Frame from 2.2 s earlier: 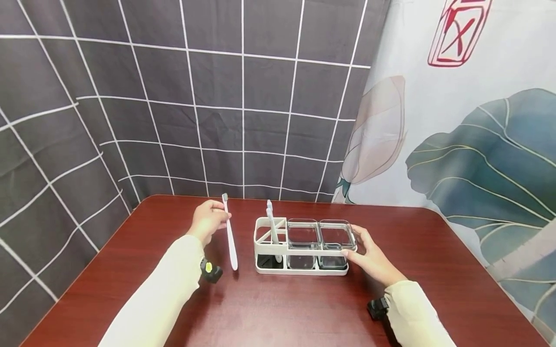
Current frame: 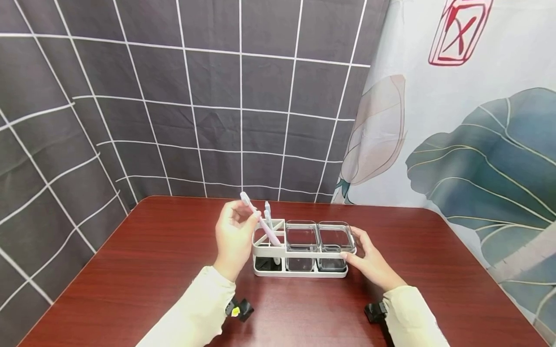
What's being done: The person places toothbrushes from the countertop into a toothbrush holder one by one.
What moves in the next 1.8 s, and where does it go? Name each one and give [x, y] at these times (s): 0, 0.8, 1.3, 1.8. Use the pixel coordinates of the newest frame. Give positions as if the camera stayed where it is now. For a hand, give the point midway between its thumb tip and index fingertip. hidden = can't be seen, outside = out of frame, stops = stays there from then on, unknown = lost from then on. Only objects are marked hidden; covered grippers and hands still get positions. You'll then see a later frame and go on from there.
pale pink toothbrush: [261, 221] [267, 230] [273, 236] [273, 236]
left hand: [256, 210] [267, 222] [273, 229] [276, 232]

